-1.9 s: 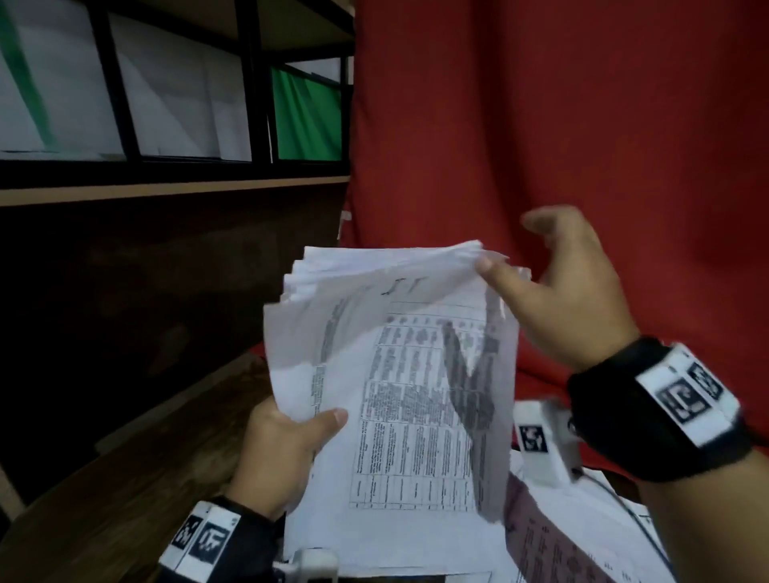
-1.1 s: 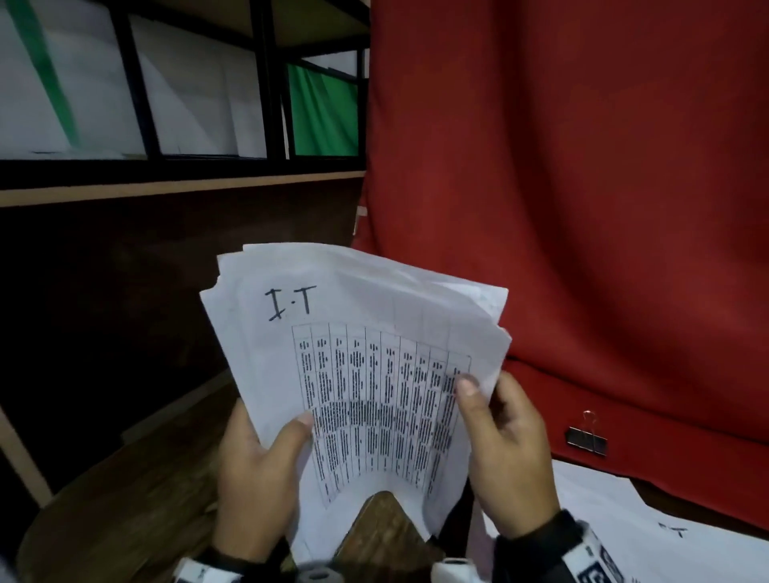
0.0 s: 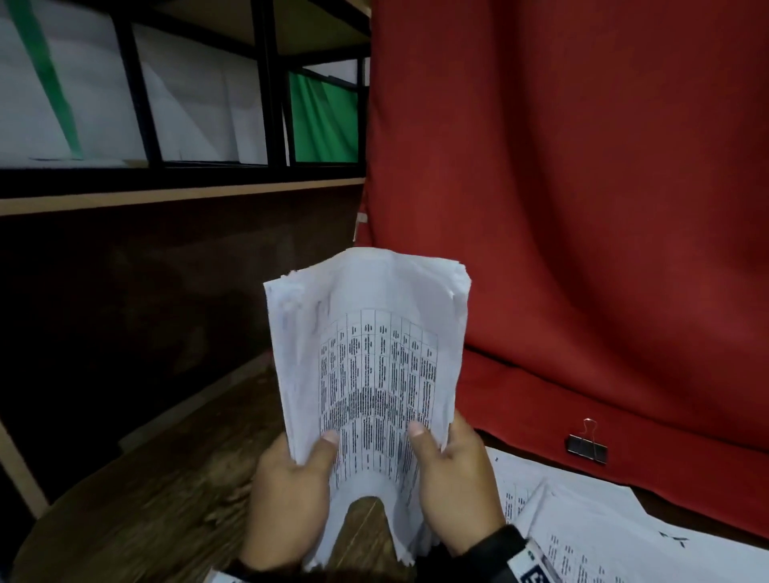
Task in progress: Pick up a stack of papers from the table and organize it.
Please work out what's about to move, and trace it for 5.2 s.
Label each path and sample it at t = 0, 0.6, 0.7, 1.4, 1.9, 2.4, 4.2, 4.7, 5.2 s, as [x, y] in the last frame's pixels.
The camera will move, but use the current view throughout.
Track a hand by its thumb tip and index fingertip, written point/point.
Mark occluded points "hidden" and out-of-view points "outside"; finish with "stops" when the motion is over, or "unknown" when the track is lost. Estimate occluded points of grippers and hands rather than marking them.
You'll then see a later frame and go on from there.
paper stack marked I.T: [370, 379] [366, 383] [349, 380] [313, 386] [316, 390] [319, 389] [333, 401] [325, 394] [366, 371]
paper stack marked HR: [613, 553] [613, 553] [613, 553] [613, 553] outside outside outside outside outside
left hand: [333, 426]/[334, 425] [328, 424]/[334, 428] [325, 420]/[332, 413] [320, 433]/[327, 411] [320, 439]/[323, 424] [316, 437]/[318, 426] [340, 434]/[335, 453] [298, 439]/[299, 447] [359, 415]/[359, 406]
right hand: [413, 418]/[404, 391] [427, 419]/[425, 404] [451, 414]/[457, 399] [617, 555]/[631, 538] [710, 562]/[711, 570] [669, 548]/[694, 574] outside outside outside

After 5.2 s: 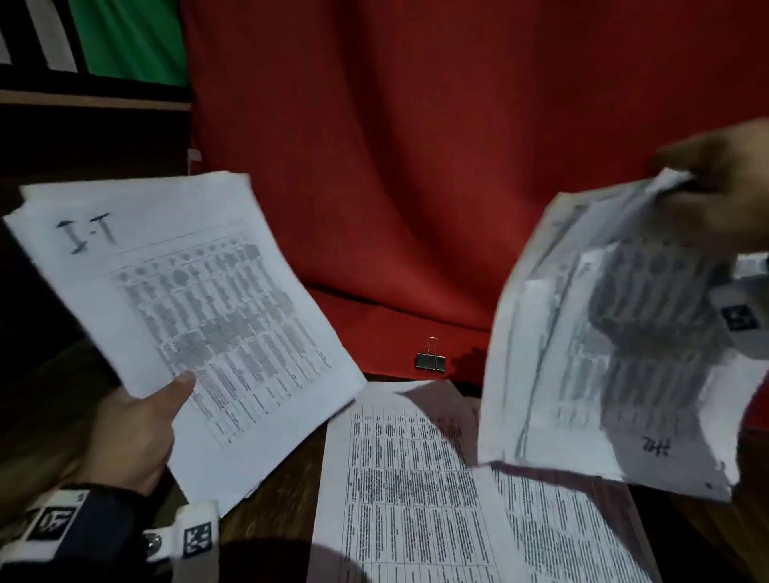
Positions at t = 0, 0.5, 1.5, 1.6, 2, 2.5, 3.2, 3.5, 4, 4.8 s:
paper stack marked I.T: [198, 325] [274, 325] [220, 295] [190, 294] [340, 321] [318, 328] [317, 319] [319, 304] [320, 332] [309, 333]
paper stack marked HR: [619, 343] [417, 345] [380, 352] [370, 348] hidden hidden hidden hidden hidden hidden
left hand: [194, 374]/[196, 364] [297, 370]/[313, 354] [289, 367]/[278, 343] [277, 363]/[263, 329] [232, 337]/[247, 302] [207, 305]/[223, 305] [214, 278]/[223, 291] [258, 277]/[249, 279] [253, 326]/[263, 312] [258, 374]/[257, 354]
right hand: [646, 202]/[652, 198] [435, 175]/[450, 189] [463, 218]/[517, 176] [468, 266]/[513, 236] [414, 303]/[415, 282] [436, 258]/[410, 256] [396, 296]/[402, 244] [374, 296]/[389, 248] [392, 317]/[385, 292] [380, 344]/[359, 323]

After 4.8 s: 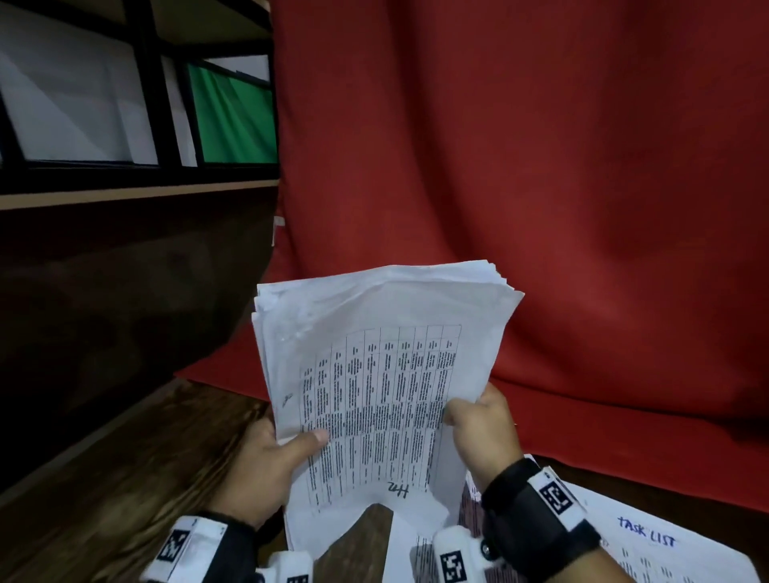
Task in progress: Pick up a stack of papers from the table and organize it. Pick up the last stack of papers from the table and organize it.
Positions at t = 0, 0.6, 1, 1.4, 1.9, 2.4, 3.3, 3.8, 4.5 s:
paper stack marked I.T: [379, 397] [245, 405] [241, 408] [243, 409] [243, 409] [249, 410] [273, 407] [337, 311] [363, 287]
printed table sheets: [415, 555] [415, 555] [434, 542] [438, 553] outside outside outside [470, 462] [466, 472]
papers marked Task List: [649, 547] [649, 547] [649, 547] [649, 547] [649, 547] [649, 547] [478, 553] [365, 472] [327, 444]
left hand: [331, 436]/[330, 416] [228, 442]/[233, 422] [225, 443]/[238, 427] [227, 449]/[241, 431] [234, 443]/[245, 426] [223, 446]/[238, 435] [253, 437]/[258, 409] [333, 443]/[347, 427] [296, 428]/[315, 407]
right hand: [449, 412]/[428, 389] [457, 458]/[465, 452] [456, 498]/[472, 468] [462, 502]/[469, 458] [605, 510]/[619, 506] [679, 550]/[683, 553] [601, 430]/[597, 435] [467, 300]/[475, 295] [454, 293]/[482, 297]

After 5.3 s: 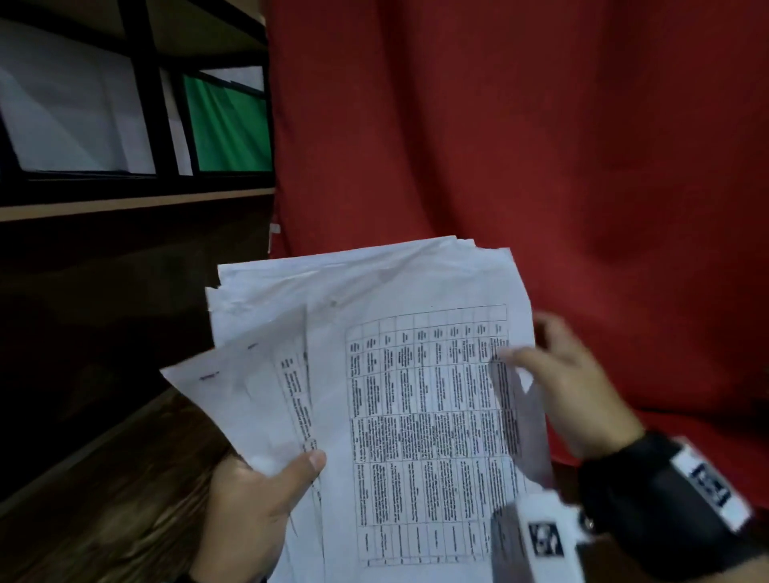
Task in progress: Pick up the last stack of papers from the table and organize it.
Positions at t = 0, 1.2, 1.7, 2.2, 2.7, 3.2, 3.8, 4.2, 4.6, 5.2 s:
paper stack marked I.T: [390, 415] [391, 376] [395, 405] [416, 422] [443, 474] [397, 455] [379, 474] [377, 474] [376, 474] [381, 459]
left hand: [324, 452]/[311, 427] [319, 357]/[323, 380] [343, 415]/[341, 391] [355, 383]/[371, 364] [318, 425]/[282, 353] [272, 468]/[281, 430] [280, 500]/[278, 438] [271, 494]/[286, 434] [273, 486]/[279, 434] [262, 459]/[283, 430]
right hand: [499, 341]/[507, 311] [453, 353]/[453, 336] [463, 369]/[469, 357] [537, 364]/[598, 293] [554, 435]/[541, 406] [519, 439]/[505, 421] [514, 423]/[506, 354] [502, 427]/[499, 358] [504, 431]/[491, 367] [504, 432]/[494, 416]

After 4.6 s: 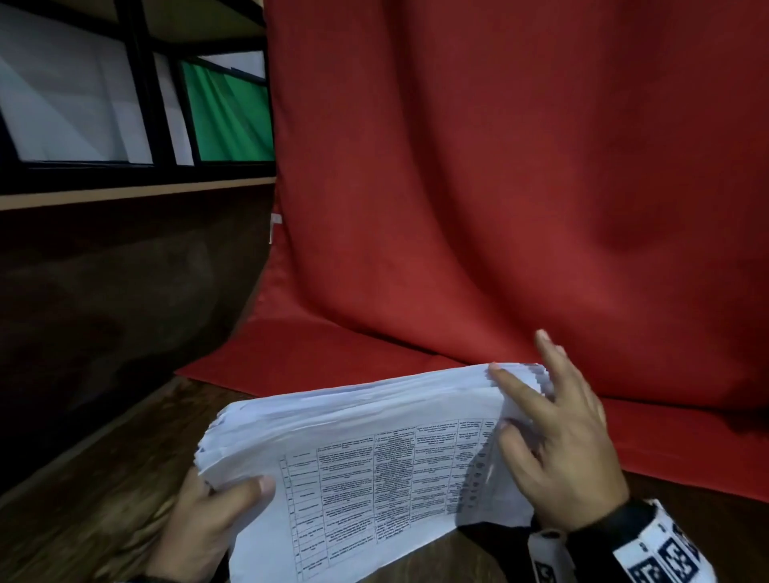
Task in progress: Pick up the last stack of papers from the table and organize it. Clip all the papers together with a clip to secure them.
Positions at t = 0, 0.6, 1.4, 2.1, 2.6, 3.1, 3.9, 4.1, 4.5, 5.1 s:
paper stack marked I.T: [375, 469] [381, 453] [361, 409] [404, 413] [409, 460] [393, 470] [394, 513] [392, 510] [395, 520] [397, 524]
black binder clip: hidden hidden hidden hidden hidden hidden [494, 418] [494, 418] [494, 418] [418, 418]
left hand: [271, 479]/[277, 428] [260, 452]/[280, 423] [269, 435]/[261, 393] unknown
right hand: [507, 426]/[494, 360] [507, 426]/[497, 410] [509, 398]/[498, 390] [500, 385]/[486, 361] [470, 428]/[447, 403] [459, 420]/[441, 409] [453, 546]/[459, 550] [460, 555]/[484, 570] [499, 395]/[510, 380] [427, 406]/[431, 406]

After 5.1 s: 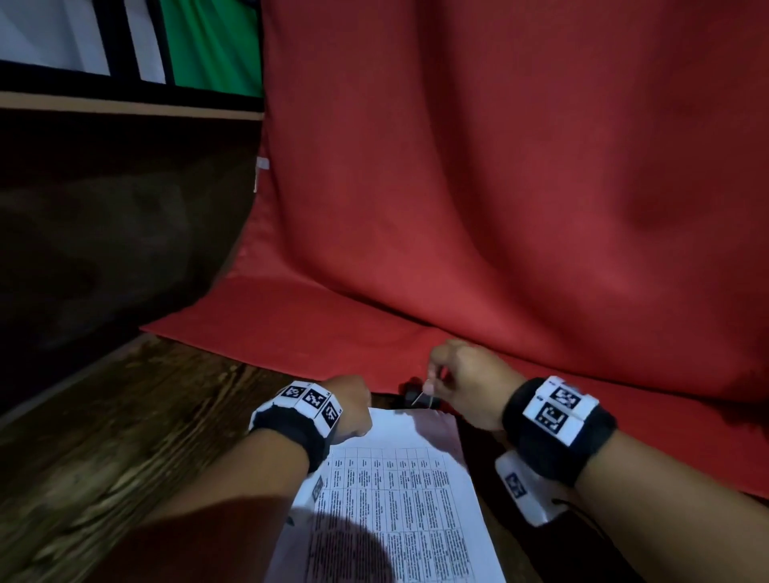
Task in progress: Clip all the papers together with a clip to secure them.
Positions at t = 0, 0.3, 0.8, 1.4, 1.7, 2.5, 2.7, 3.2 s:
paper stack marked I.T: [384, 505] [383, 515] [376, 525] [383, 526] [380, 524] [391, 536] [401, 540] [431, 530]
black binder clip: [417, 397] [389, 436] [396, 436] [383, 411] [385, 405] [406, 413] [416, 412] [437, 415]
left hand: [347, 425]/[357, 421] [346, 425]/[350, 430] [327, 409]/[352, 411] [338, 406]/[358, 413] [346, 403]/[365, 409] [377, 412]/[386, 414] [388, 413]/[390, 423] [371, 407]/[388, 401]
right hand: [428, 384]/[433, 384] [403, 428]/[405, 437] [404, 440]/[395, 421] [391, 401]/[390, 393] [385, 398]/[385, 356] [396, 458]/[408, 432] [411, 453]/[417, 431] [502, 430]/[494, 435]

